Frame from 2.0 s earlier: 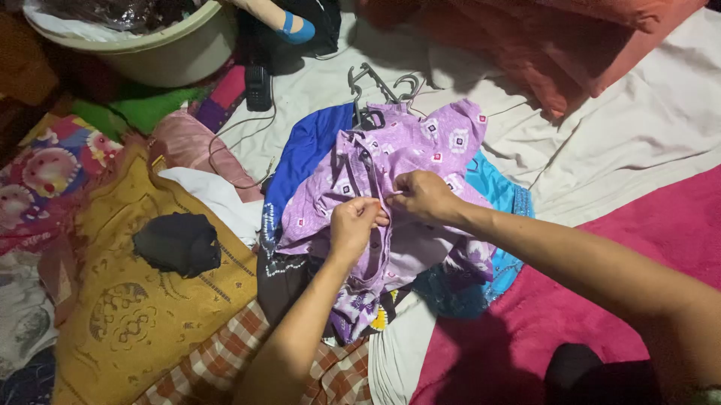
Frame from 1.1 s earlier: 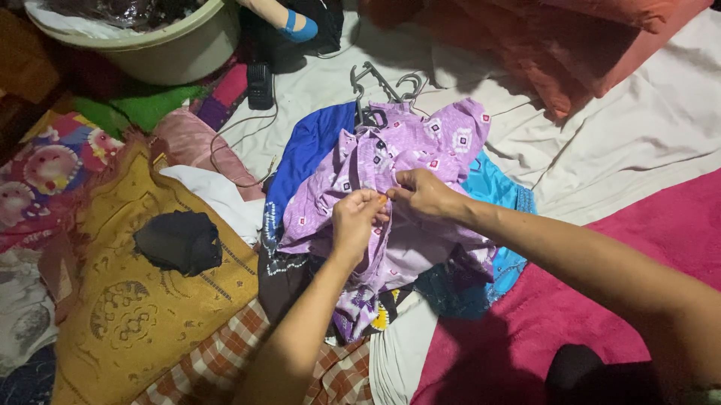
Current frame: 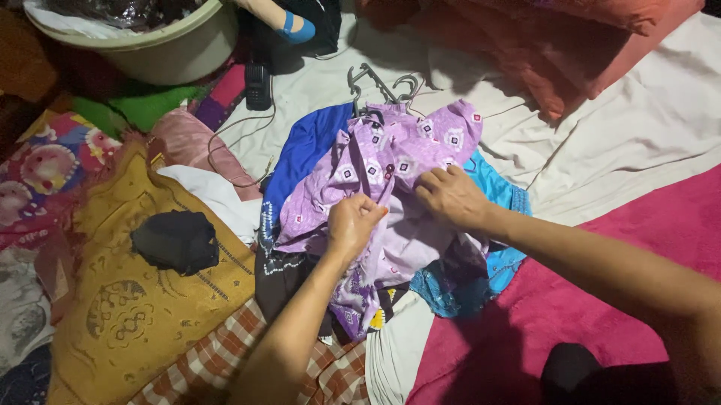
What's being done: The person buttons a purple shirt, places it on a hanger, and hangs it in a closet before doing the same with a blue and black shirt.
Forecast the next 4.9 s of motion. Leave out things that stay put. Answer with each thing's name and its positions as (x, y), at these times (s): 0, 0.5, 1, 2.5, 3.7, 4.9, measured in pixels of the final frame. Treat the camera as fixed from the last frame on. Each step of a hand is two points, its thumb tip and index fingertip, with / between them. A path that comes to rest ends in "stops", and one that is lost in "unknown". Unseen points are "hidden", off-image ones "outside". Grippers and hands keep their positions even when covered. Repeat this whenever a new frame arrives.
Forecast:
right hand: (426, 207)/(423, 195) (397, 217)/(399, 220) (398, 221)/(402, 218) (392, 208)/(399, 219) (397, 218)/(399, 220) (399, 142)/(403, 148)

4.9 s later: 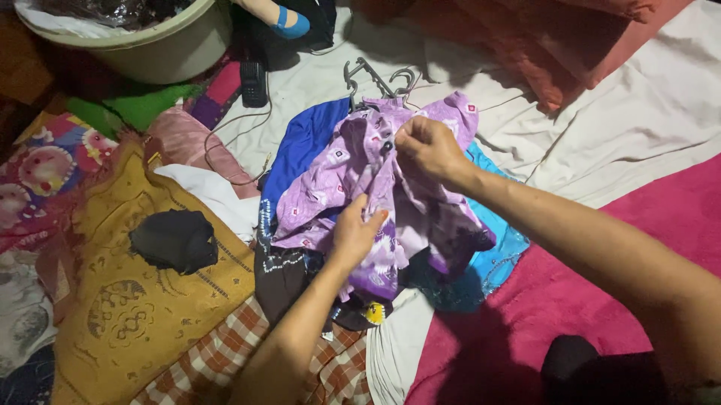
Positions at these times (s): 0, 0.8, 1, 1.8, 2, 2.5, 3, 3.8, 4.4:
left hand: (387, 212)/(375, 203) (357, 178)/(363, 176) (354, 194)/(356, 188) (358, 188)/(351, 183) (337, 170)/(331, 167) (362, 196)/(357, 194) (386, 194)/(380, 200) (374, 179)/(372, 185) (328, 169)/(321, 168)
right hand: (396, 138)/(400, 144) (412, 161)/(418, 166) (437, 108)/(440, 110) (426, 180)/(440, 168) (435, 157)/(437, 161) (443, 179)/(440, 166) (432, 189)/(436, 192) (410, 192)/(419, 196) (409, 196)/(412, 197)

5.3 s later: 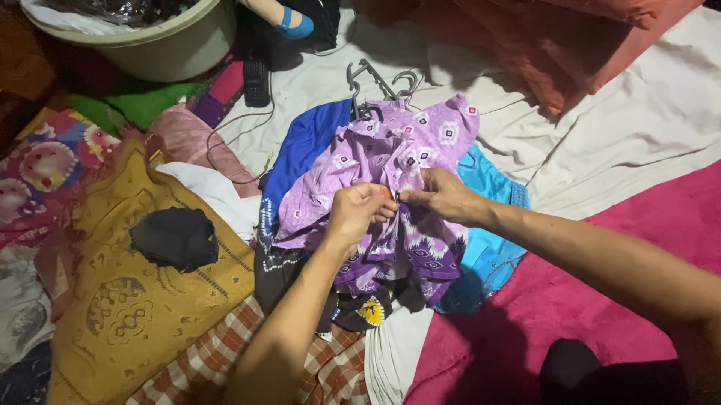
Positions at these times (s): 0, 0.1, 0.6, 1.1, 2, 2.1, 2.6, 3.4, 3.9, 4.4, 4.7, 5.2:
purple patterned shirt: (389, 189) (389, 188) (387, 184) (388, 184) (387, 187) (388, 187) (383, 196) (393, 215) (399, 210) (388, 197) (385, 179) (443, 161)
black plastic hanger: (371, 113) (371, 113) (371, 113) (371, 113) (371, 113) (371, 113) (371, 113) (371, 113) (364, 119) (360, 88) (355, 57) outside
left hand: (384, 193)/(389, 197) (388, 198)/(390, 201) (393, 204)/(389, 199) (393, 203)/(392, 202) (393, 200)/(393, 208) (391, 203)/(391, 210) (378, 216)/(382, 212) (320, 195)/(305, 184) (379, 231)/(381, 204) (329, 160)/(313, 141) (323, 155)/(320, 150) (351, 222)/(344, 185)
right hand: (402, 196)/(412, 202) (399, 199)/(408, 205) (399, 199)/(401, 201) (401, 197)/(403, 200) (403, 202)/(403, 196) (405, 203)/(406, 198) (418, 237)/(408, 230) (432, 245)/(412, 242) (395, 139)/(394, 126) (397, 132)/(394, 126) (418, 142)/(417, 134) (490, 158)/(484, 139)

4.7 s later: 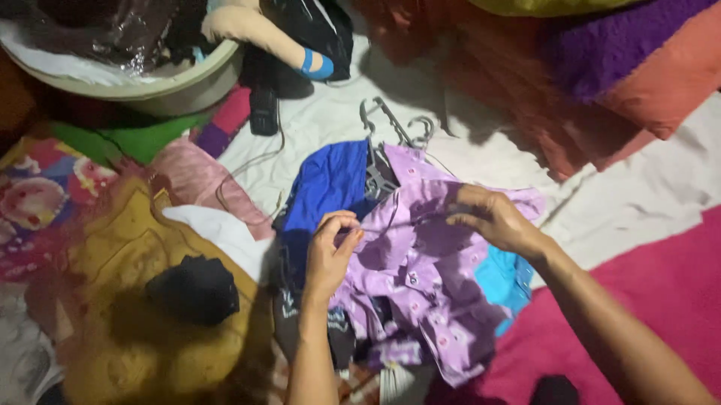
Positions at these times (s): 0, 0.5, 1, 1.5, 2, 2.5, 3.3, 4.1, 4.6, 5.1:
purple patterned shirt: (419, 261) (509, 313) hidden hidden hidden hidden hidden hidden hidden hidden
black plastic hanger: (434, 214) outside hidden hidden hidden hidden hidden hidden hidden hidden
left hand: (358, 233)/(355, 227) (417, 370)/(407, 324) unknown
right hand: (452, 223)/(452, 214) (552, 309)/(550, 297) outside unknown

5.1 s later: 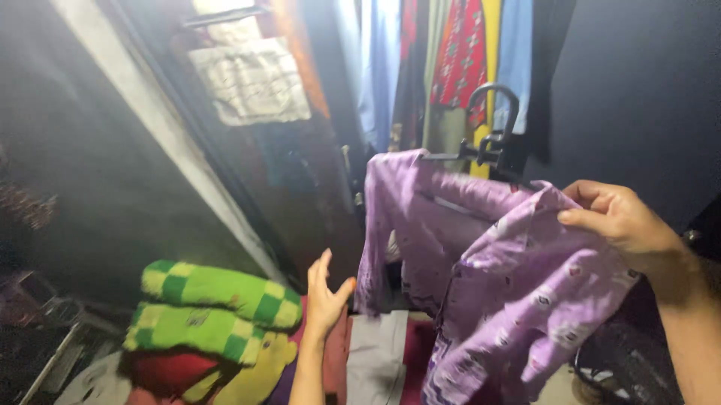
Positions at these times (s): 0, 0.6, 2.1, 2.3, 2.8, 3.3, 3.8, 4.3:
purple patterned shirt: (490, 287) (521, 221) (536, 102) (537, 95) (530, 85) (507, 90) (489, 93) (466, 101)
black plastic hanger: (484, 158) (569, 69) outside outside outside outside outside outside
left hand: (353, 283)/(329, 252) (352, 116)/(329, 76) outside outside outside outside outside outside
right hand: (563, 216)/(551, 214) (663, 154)/(655, 140) outside outside outside unknown

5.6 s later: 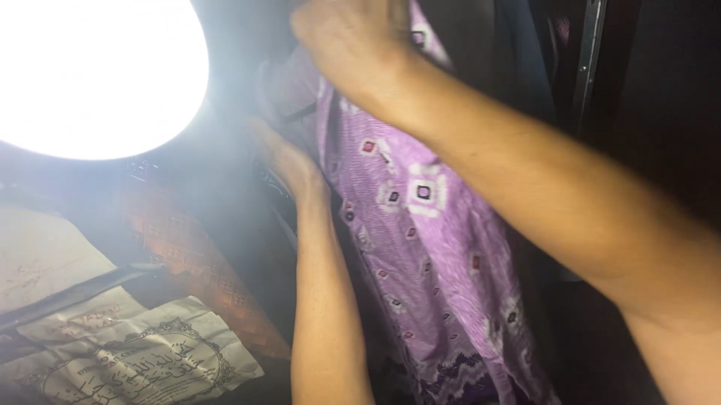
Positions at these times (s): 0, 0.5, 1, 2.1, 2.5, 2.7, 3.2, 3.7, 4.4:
purple patterned shirt: hidden hidden hidden (343, 165) (334, 160) (317, 168) (286, 182) (235, 201) (213, 185)
left hand: (257, 123)/(253, 115) (276, 134)/(272, 128) (252, 126)/(245, 121) (260, 142)/(236, 142) (326, 198)/(294, 196) (370, 225)/(307, 215) (301, 265)/(293, 260) (275, 274)/(268, 274) (240, 229)/(212, 186)

